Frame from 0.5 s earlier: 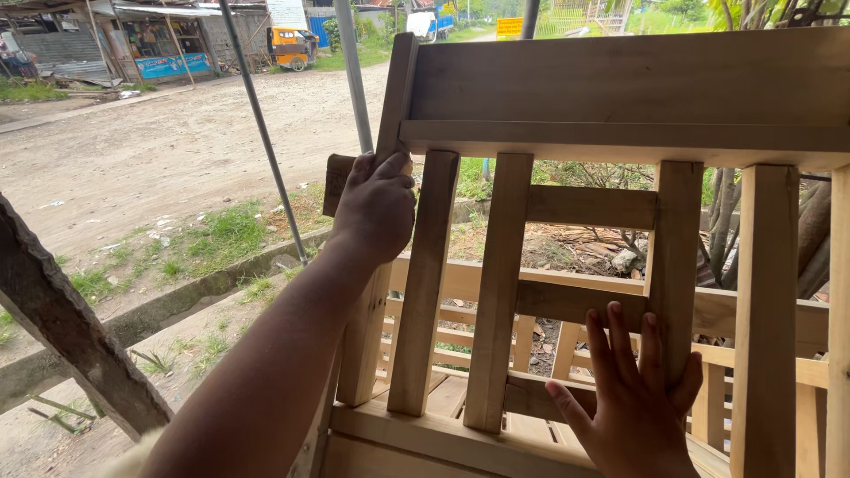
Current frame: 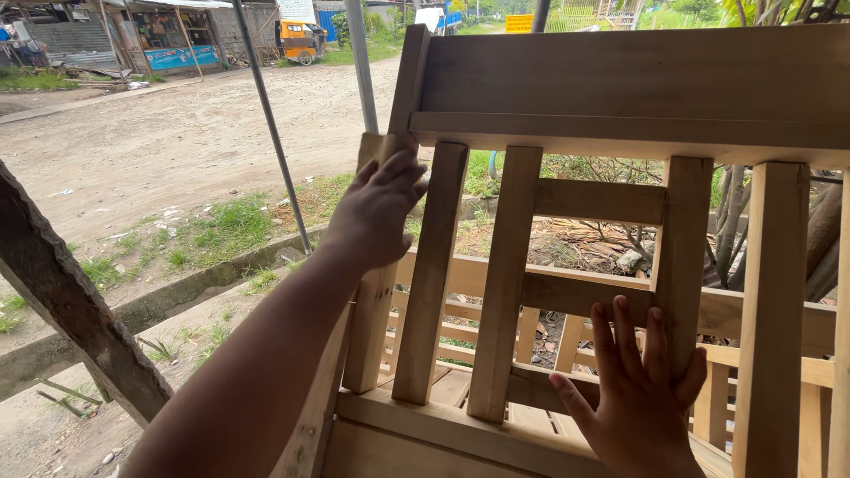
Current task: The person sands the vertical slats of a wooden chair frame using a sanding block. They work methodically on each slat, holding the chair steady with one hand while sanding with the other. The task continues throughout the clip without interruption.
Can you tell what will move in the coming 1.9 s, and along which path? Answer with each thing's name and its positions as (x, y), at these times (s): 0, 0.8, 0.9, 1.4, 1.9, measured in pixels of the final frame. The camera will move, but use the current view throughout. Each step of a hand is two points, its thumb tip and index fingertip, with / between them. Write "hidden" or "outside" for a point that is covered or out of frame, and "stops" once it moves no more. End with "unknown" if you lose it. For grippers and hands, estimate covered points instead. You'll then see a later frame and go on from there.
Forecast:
brown sanding block: (380, 154) (365, 163) (281, 239) (338, 305) outside
left hand: (407, 226)/(420, 192) (393, 227)/(392, 234) (361, 251)/(362, 252) (352, 352)/(349, 305) outside
right hand: (559, 380)/(603, 309) (560, 381)/(602, 310) (562, 381)/(604, 308) (571, 369)/(615, 297) (571, 365)/(619, 290)

